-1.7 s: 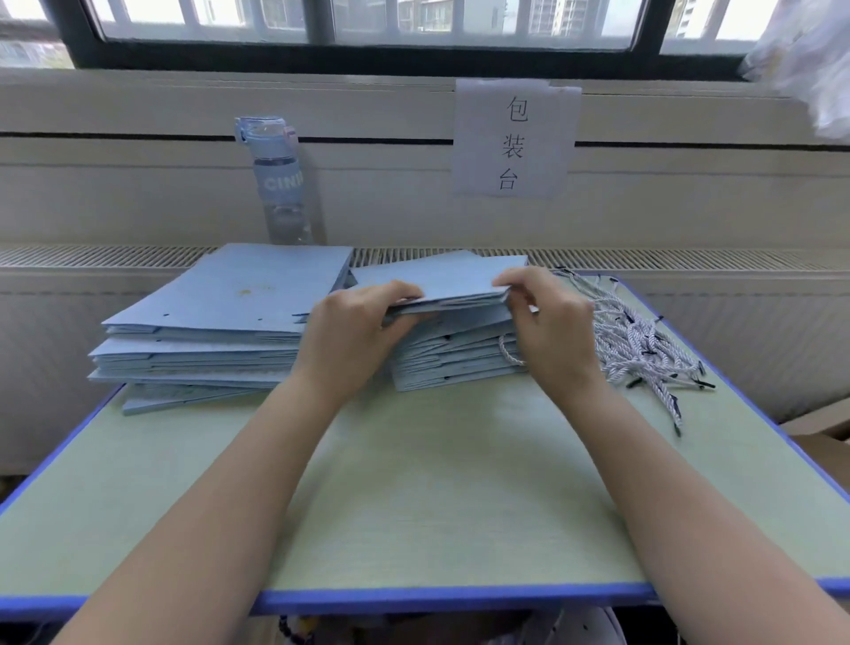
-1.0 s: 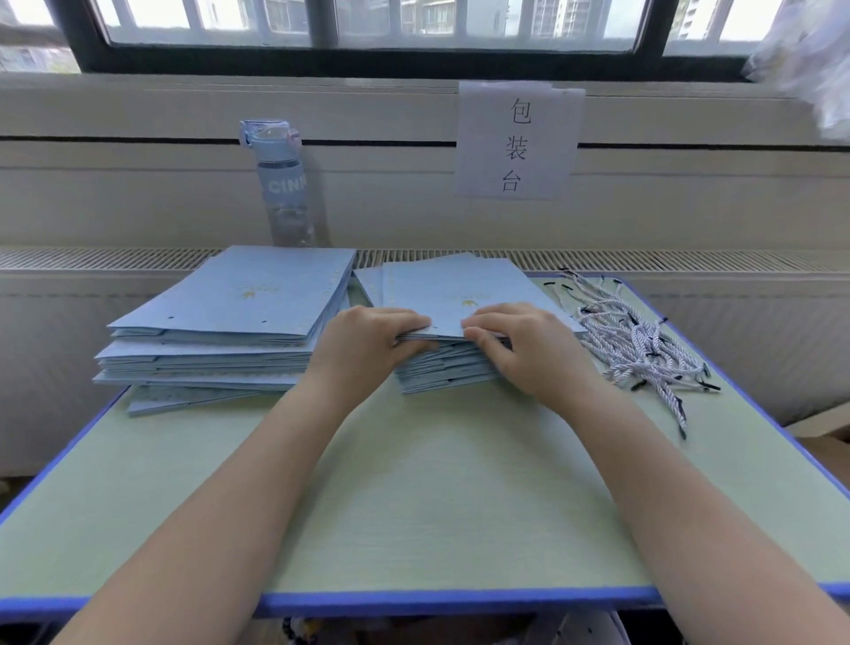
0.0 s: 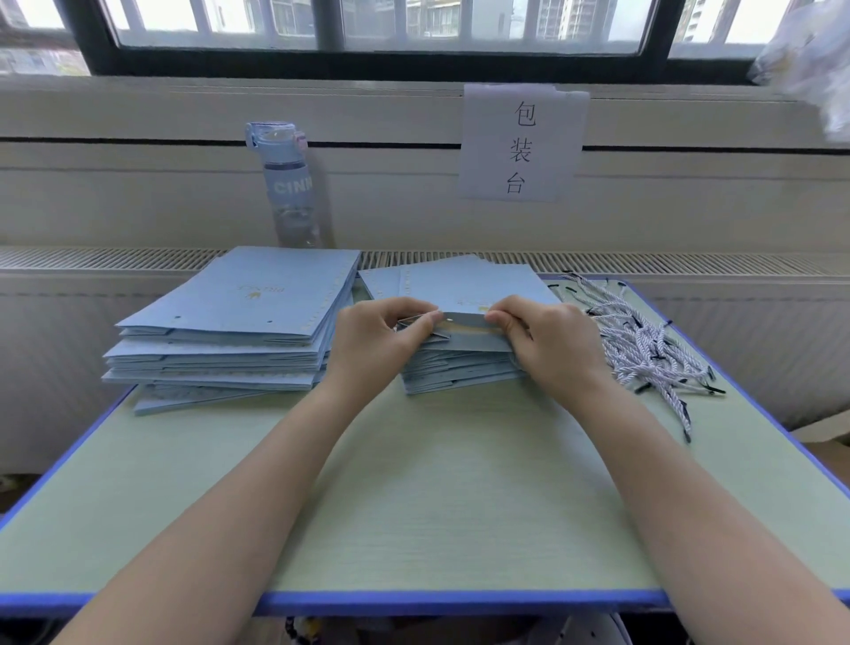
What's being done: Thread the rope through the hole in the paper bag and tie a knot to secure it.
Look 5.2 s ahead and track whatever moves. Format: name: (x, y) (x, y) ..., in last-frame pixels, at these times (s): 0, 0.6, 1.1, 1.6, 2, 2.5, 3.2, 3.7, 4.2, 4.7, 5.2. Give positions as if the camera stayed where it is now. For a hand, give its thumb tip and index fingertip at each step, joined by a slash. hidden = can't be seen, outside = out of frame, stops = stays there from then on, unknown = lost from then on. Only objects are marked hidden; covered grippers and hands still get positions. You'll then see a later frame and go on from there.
light blue paper bag: (471, 290) (466, 289) (468, 287) (457, 285) (454, 283) (452, 281) (453, 283) (459, 291) (472, 296) stops
white rope with black tips: hidden hidden hidden hidden hidden hidden (572, 352) (565, 290) (482, 336) (468, 341) (507, 337)
left hand: (435, 314)/(437, 313) (432, 321)/(431, 323) (428, 318)/(428, 318) (397, 311)/(403, 314) (379, 308)/(386, 313) (379, 305)/(387, 309) (382, 306)/(391, 310) (425, 331)/(421, 328) (462, 359)/(444, 344) (459, 352)/(447, 349) (472, 353)/(460, 354)
right hand: (493, 309)/(491, 313) (499, 326)/(491, 322) (596, 277)/(585, 276) (567, 324)/(550, 321) (572, 336)/(550, 332) (575, 333)/(574, 315) (583, 356)/(566, 357) (573, 283)/(559, 275) (480, 330)/(464, 329) (471, 332)/(454, 335) (472, 338)/(465, 338)

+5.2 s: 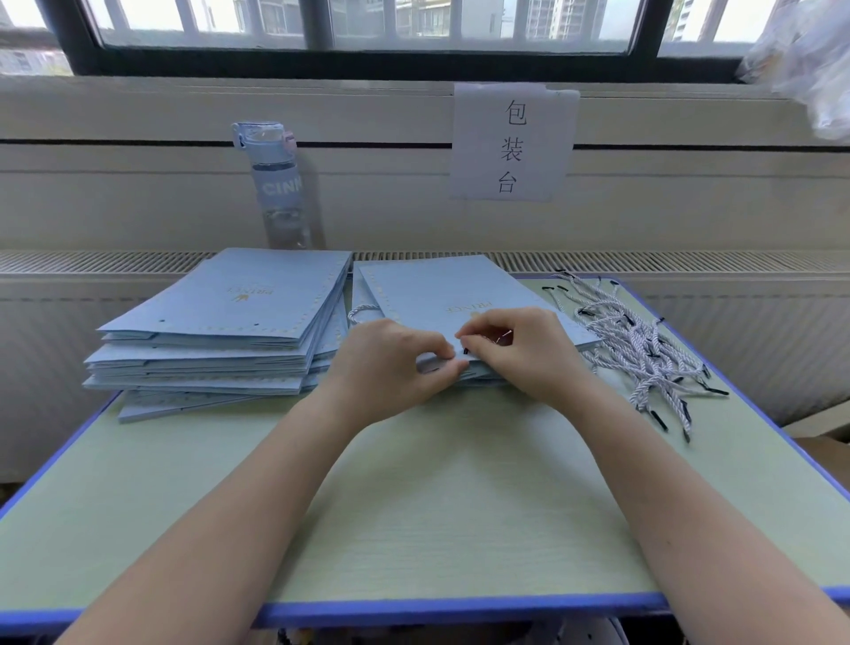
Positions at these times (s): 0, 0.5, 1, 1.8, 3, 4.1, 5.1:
light blue paper bag: (458, 301) (453, 295) (451, 291) (461, 280) (451, 284) (449, 284) (439, 282)
white rope with black tips: (499, 338) (479, 338) (459, 327) (469, 306) (461, 316) (455, 336) (472, 312)
left hand: (464, 355)/(452, 356) (453, 335)/(447, 341) (448, 326)/(443, 337) (441, 302)/(418, 331) (443, 311)/(438, 314) (435, 317)/(429, 331) (412, 309)/(407, 319)
right hand: (464, 340)/(456, 339) (459, 343)/(446, 334) (460, 335)/(444, 315) (456, 325)/(447, 321) (453, 326)/(444, 327) (456, 340)/(459, 349) (479, 322)/(476, 296)

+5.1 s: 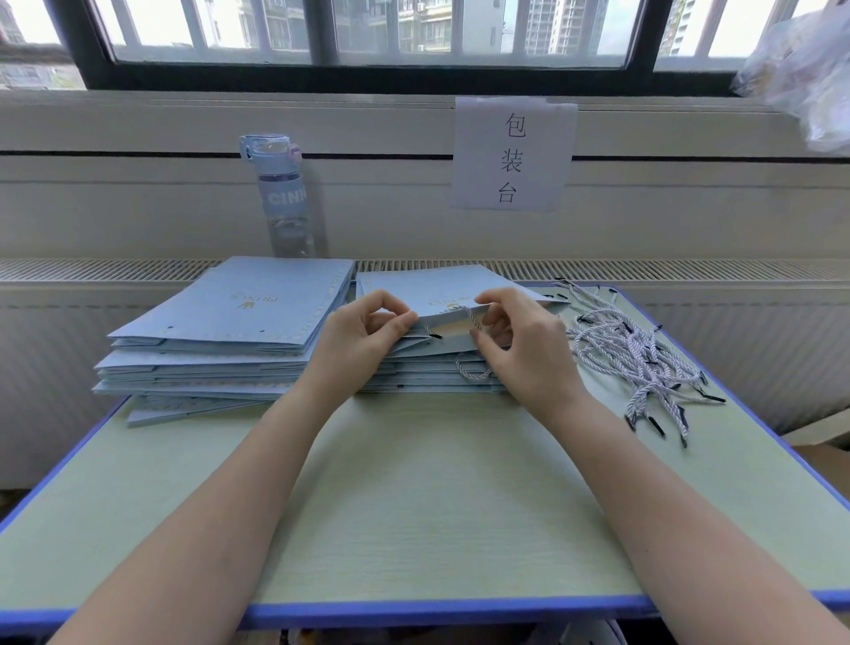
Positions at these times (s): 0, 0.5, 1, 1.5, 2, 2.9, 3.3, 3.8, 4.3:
light blue paper bag: (441, 290) (438, 289) (441, 289) (460, 301) (447, 294) (448, 305) (445, 306) (435, 310) (435, 305)
white rope with black tips: (473, 319) (454, 311) (486, 300) (480, 304) (450, 325) (422, 302) (437, 304) (432, 317) (422, 316)
left hand: (414, 316)/(410, 326) (401, 311)/(403, 317) (379, 302)/(392, 304) (371, 326)/(405, 319) (443, 324)/(444, 319) (388, 307)/(378, 256) (441, 347)/(443, 338) (454, 350)/(446, 353) (442, 336)/(438, 336)
right hand: (480, 329)/(477, 303) (502, 306)/(483, 303) (539, 291)/(530, 282) (539, 290)/(528, 282) (455, 326)/(446, 314) (479, 319)/(473, 321) (493, 311)/(497, 319) (484, 338)/(486, 351) (484, 330)/(477, 315)

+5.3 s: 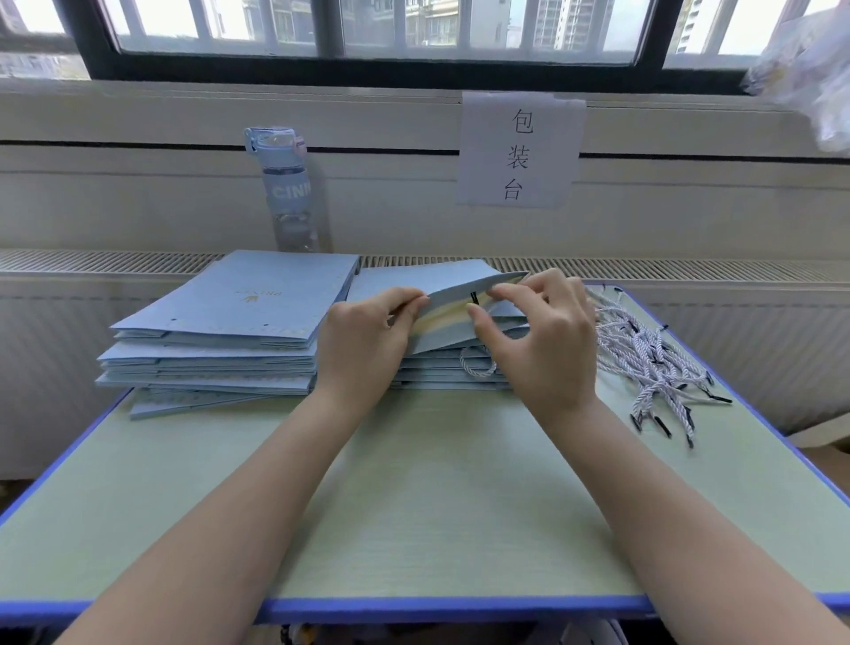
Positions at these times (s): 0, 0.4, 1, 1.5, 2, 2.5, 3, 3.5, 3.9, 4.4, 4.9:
light blue paper bag: (438, 286) (436, 289) (432, 296) (435, 299) (432, 300) (447, 308) (456, 307) (444, 290) (438, 251) (434, 298) (432, 295)
white rope with black tips: (475, 297) (491, 305) (457, 320) (469, 330) (493, 325) (470, 316) (473, 309) (464, 299) (458, 253) (464, 298) (464, 298)
left hand: (420, 294)/(421, 291) (439, 307)/(440, 306) (432, 317)/(433, 320) (431, 323)/(436, 331) (420, 313)/(422, 320) (407, 346)/(414, 345) (411, 358)/(418, 338) (422, 310)/(423, 292) (385, 272)/(354, 215) (411, 337)/(417, 317) (412, 331)/(422, 307)
right hand: (475, 299)/(494, 292) (491, 312)/(503, 307) (530, 278)/(510, 279) (500, 341)/(492, 353) (512, 301)/(515, 328) (501, 305)/(512, 318) (557, 325)/(523, 302) (510, 337)/(480, 301) (532, 305)/(495, 269) (484, 341)/(486, 307) (474, 340)/(484, 298)

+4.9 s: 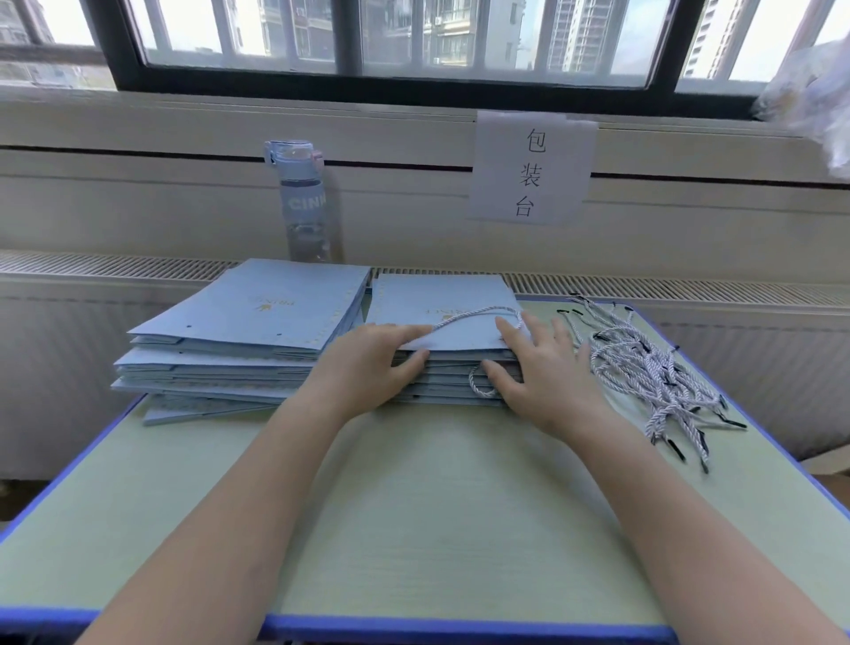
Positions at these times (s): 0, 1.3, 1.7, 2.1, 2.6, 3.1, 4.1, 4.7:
light blue paper bag: (264, 303) (410, 315) (434, 312) (454, 310) (469, 313) (470, 309) stops
white rope with black tips: hidden hidden hidden hidden hidden hidden (588, 312) (456, 346)
left hand: (425, 345)/(435, 321) (458, 363)/(459, 335) (456, 355)/(431, 330) (404, 328)/(387, 326) (436, 352)/(420, 350) (421, 337)/(424, 329) (427, 343)/(431, 340) (467, 353)/(473, 335)
right hand: (486, 356)/(497, 314) (476, 358)/(467, 297) (499, 354)/(483, 329) (506, 358)/(504, 327) (494, 346)/(491, 336) (531, 314)/(523, 312) (610, 298)/(590, 294) (467, 360)/(458, 344)

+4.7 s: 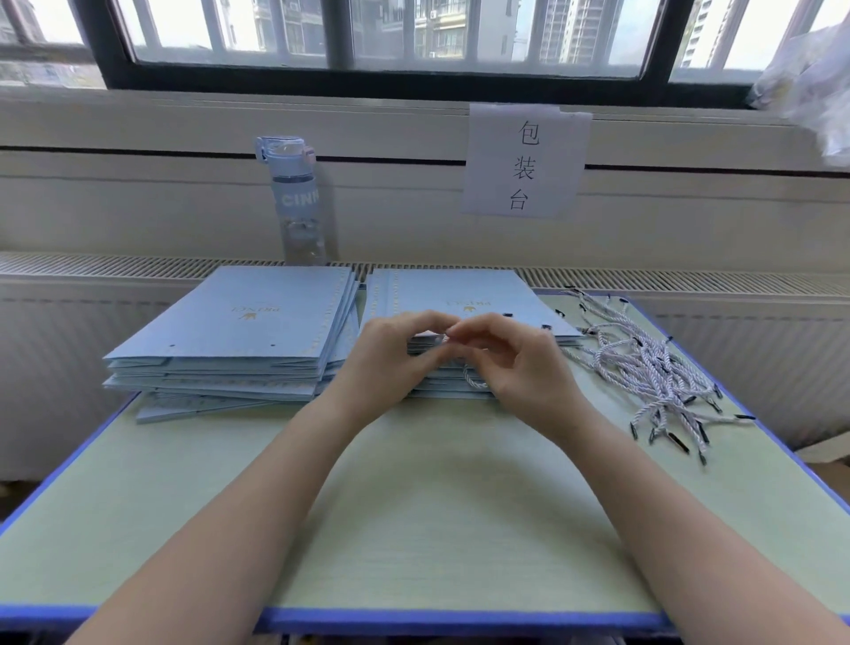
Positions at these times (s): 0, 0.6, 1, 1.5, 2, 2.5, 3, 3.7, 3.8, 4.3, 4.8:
light blue paper bag: (465, 299) (465, 299) (465, 299) (465, 299) (465, 302) (473, 312) (476, 309) (465, 301) (462, 298) (462, 299) (488, 282)
white rope with black tips: (448, 339) (478, 299) (481, 341) (465, 327) (475, 315) (483, 338) (469, 358) (466, 331) (457, 326) (479, 338) (486, 292)
left hand: (459, 346)/(465, 328) (415, 307)/(427, 291) (424, 305)/(431, 300) (457, 329)/(455, 322) (436, 335)/(411, 307) (468, 368)/(424, 370) (474, 375)/(444, 365) (454, 325)/(454, 326) (448, 323)/(452, 322) (449, 332)/(451, 331) (423, 300)/(427, 319)
right hand: (458, 353)/(449, 337) (551, 296)/(540, 290) (545, 307)/(525, 292) (471, 325)/(463, 316) (474, 321)/(474, 314) (481, 334)/(470, 334) (475, 350)/(462, 358) (474, 324)/(456, 322) (471, 330)/(451, 321) (484, 346)/(450, 300) (479, 317)/(476, 307)

